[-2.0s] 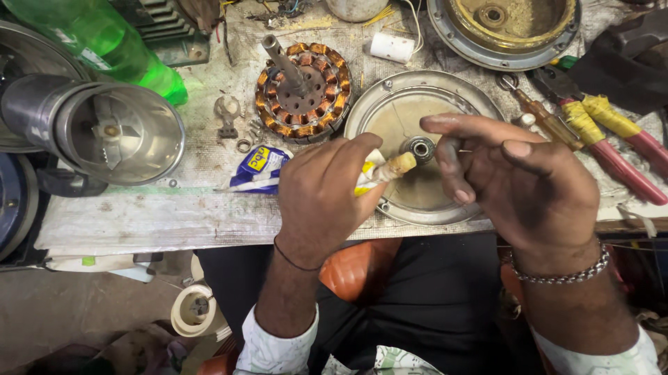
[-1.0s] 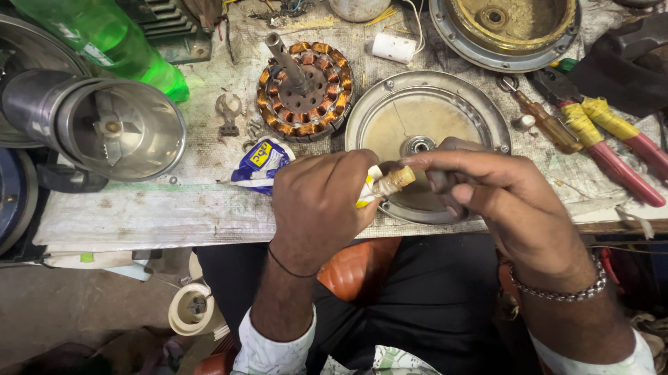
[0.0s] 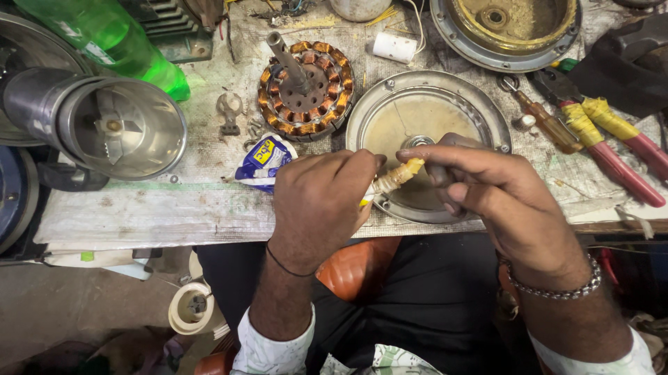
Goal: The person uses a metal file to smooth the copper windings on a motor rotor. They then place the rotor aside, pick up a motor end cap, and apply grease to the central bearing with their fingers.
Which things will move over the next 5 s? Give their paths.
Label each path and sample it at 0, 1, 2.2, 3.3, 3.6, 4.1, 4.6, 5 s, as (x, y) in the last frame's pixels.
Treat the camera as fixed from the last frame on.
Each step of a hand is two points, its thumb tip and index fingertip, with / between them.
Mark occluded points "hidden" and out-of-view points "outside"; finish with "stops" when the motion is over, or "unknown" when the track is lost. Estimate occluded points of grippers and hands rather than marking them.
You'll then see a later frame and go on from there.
blue and yellow grease pouch: (317, 177) (273, 184) (253, 176) (259, 179) stops
round silver motor end cap with bearing: (422, 148) (422, 148) (422, 148) (447, 150) stops
left hand: (376, 180)/(368, 169) (342, 180)/(319, 173) (315, 184)/(296, 141) (403, 228)/(402, 182) (435, 258)/(430, 230) (450, 248)/(425, 218) (449, 245)/(418, 221) (448, 245)/(415, 219)
right hand: (455, 193)/(412, 155) (583, 151)/(492, 127) (457, 203)/(465, 97) (488, 162)/(451, 133) (493, 150)/(449, 129) (480, 183)/(441, 144) (456, 195)/(449, 156) (483, 182)/(461, 133)

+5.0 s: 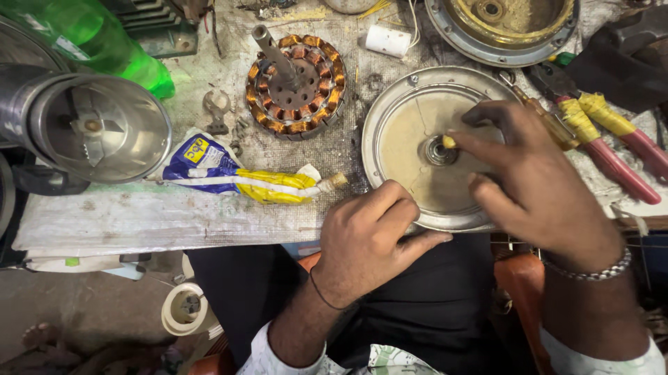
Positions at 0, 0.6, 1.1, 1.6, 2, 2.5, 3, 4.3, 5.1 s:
left hand: (444, 243)/(410, 218) (452, 242)/(396, 220) (436, 218)/(394, 201) (455, 237)/(396, 212) (457, 232)/(396, 180) (441, 229)/(414, 192) (438, 228)/(415, 193) (446, 233)/(412, 192) (403, 214)/(416, 180)
right hand: (478, 180)/(456, 129) (503, 190)/(465, 140) (506, 240)/(476, 162) (485, 171)/(443, 140) (490, 190)/(462, 137) (475, 178)/(452, 127) (440, 196)/(458, 141) (478, 227)/(458, 125) (503, 263)/(478, 153)

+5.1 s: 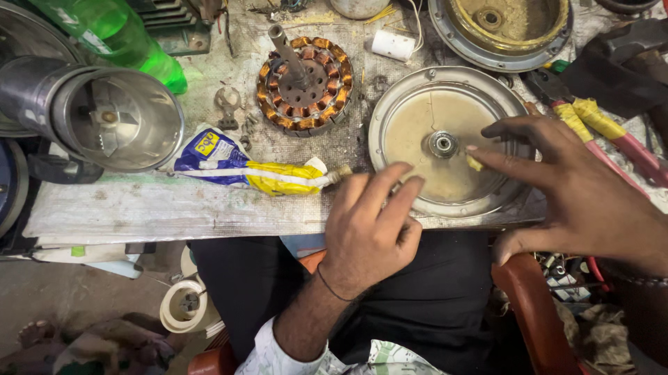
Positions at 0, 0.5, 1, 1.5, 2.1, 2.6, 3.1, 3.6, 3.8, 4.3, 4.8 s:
left hand: (405, 212)/(418, 178) (442, 237)/(411, 191) (443, 228)/(413, 189) stops
right hand: (500, 262)/(476, 156) (465, 241)/(439, 132) (478, 262)/(445, 140) (508, 227)/(466, 121) (541, 76)/(455, 138) (497, 73)/(436, 136) (470, 153)/(463, 116) (459, 211)/(443, 135) (494, 196)/(453, 131) (461, 252)/(461, 154) (466, 240)/(453, 144)

